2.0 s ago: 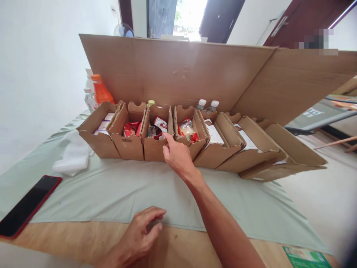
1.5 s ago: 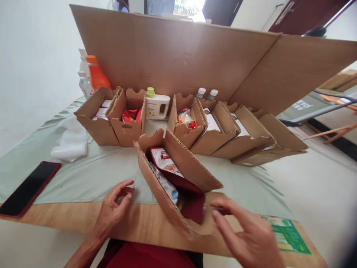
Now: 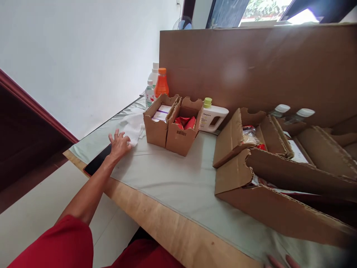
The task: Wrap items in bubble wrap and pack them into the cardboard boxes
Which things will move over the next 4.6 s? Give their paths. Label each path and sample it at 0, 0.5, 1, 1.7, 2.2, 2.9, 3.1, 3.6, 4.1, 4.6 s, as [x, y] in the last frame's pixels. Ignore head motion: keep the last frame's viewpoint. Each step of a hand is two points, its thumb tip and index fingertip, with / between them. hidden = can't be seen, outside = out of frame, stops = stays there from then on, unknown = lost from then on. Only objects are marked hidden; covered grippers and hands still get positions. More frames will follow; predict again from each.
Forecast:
bubble wrap strip: [129, 137] [181, 196] [196, 213] [209, 230] [219, 231] [225, 233] [220, 234] [211, 227] [197, 195] [197, 196]
left hand: [130, 146]/[132, 141] [183, 219]/[191, 207] [173, 200]/[179, 199] [168, 186]/[165, 178] [180, 195]/[185, 180] [177, 193]/[179, 184] [171, 194]/[168, 192] [201, 183]/[210, 170] [185, 212]/[189, 198] [190, 224]/[196, 206]

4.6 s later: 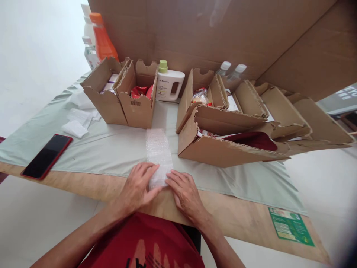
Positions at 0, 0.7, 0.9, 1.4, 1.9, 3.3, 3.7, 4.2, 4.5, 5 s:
cardboard box with dark red and white pouch: [229, 139] [229, 139] [229, 139] [229, 139] [229, 139] [229, 139] [229, 139] [231, 147] [186, 138] [178, 150]
bubble wrap strip: [159, 158] [158, 169] [159, 168] [157, 179] [157, 183] [222, 153] [162, 97] stops
left hand: [157, 182]/[160, 167] [152, 186]/[157, 178] [151, 173]/[154, 166] [153, 186]/[156, 178] [159, 181]/[158, 174] [181, 181]/[191, 176] [178, 169]/[182, 155] [198, 160]/[185, 137] [161, 153]/[154, 139] [148, 141]/[146, 127]
right hand: [175, 186]/[163, 182] [168, 186]/[160, 181] [168, 185]/[164, 175] [162, 188]/[158, 185] [171, 188]/[166, 187] [234, 147]/[235, 152] [298, 140]/[296, 140] [246, 171]/[242, 165] [220, 167]/[215, 158] [192, 195]/[202, 175]

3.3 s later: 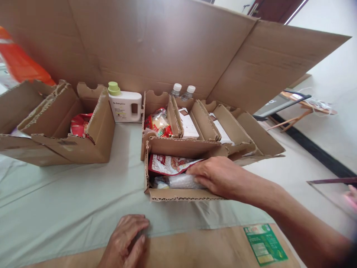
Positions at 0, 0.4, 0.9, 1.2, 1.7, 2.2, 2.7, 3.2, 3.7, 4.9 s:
cardboard box with dark red and white pouch: [189, 170] [189, 170] [190, 179] [129, 188] [121, 206] [131, 177] [125, 154] [121, 130] [119, 125] [119, 125]
cardboard box with bright red snack bag: [81, 125] [81, 125] [81, 125] [81, 125] [81, 125] [81, 125] [81, 125] [81, 125] [75, 125] [164, 185]
bubble wrap strip: [184, 182] [110, 124] stops
left hand: [143, 234]/[152, 225] [135, 220]/[138, 198] [153, 210]/[140, 173] [89, 226]/[90, 192] [70, 207]/[80, 173] [115, 227]/[105, 183] [106, 190]/[104, 168] [116, 172]/[105, 154] [83, 229]/[93, 211] [126, 229]/[124, 199]
right hand: [194, 174]/[195, 181] [244, 171]/[242, 167] [207, 210]/[205, 195] [172, 228]/[170, 204] outside/[160, 232] [148, 216]/[151, 197] [147, 186]/[144, 183] [147, 186]/[143, 183] [83, 151]/[81, 128] [182, 209]/[182, 195]

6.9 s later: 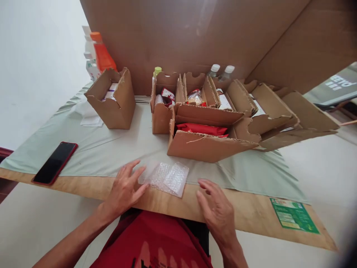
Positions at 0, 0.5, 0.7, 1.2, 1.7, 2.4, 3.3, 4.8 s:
bubble wrap strip: [166, 177] [180, 178] [177, 179] [180, 180] [178, 182] [158, 175] [152, 169] [153, 185]
left hand: [144, 179]/[146, 167] [147, 172]/[146, 157] [142, 173]/[142, 160] [162, 166]/[158, 161] [149, 177]/[147, 179] [144, 186]/[158, 172] [147, 190]/[149, 174] [153, 187]/[158, 178]
right hand: [197, 190]/[196, 182] [211, 190]/[211, 185] [240, 207]/[244, 197] [197, 198]/[194, 185] [206, 177]/[206, 175] [167, 196]/[162, 192] [162, 186]/[152, 187] [165, 195]/[164, 181]

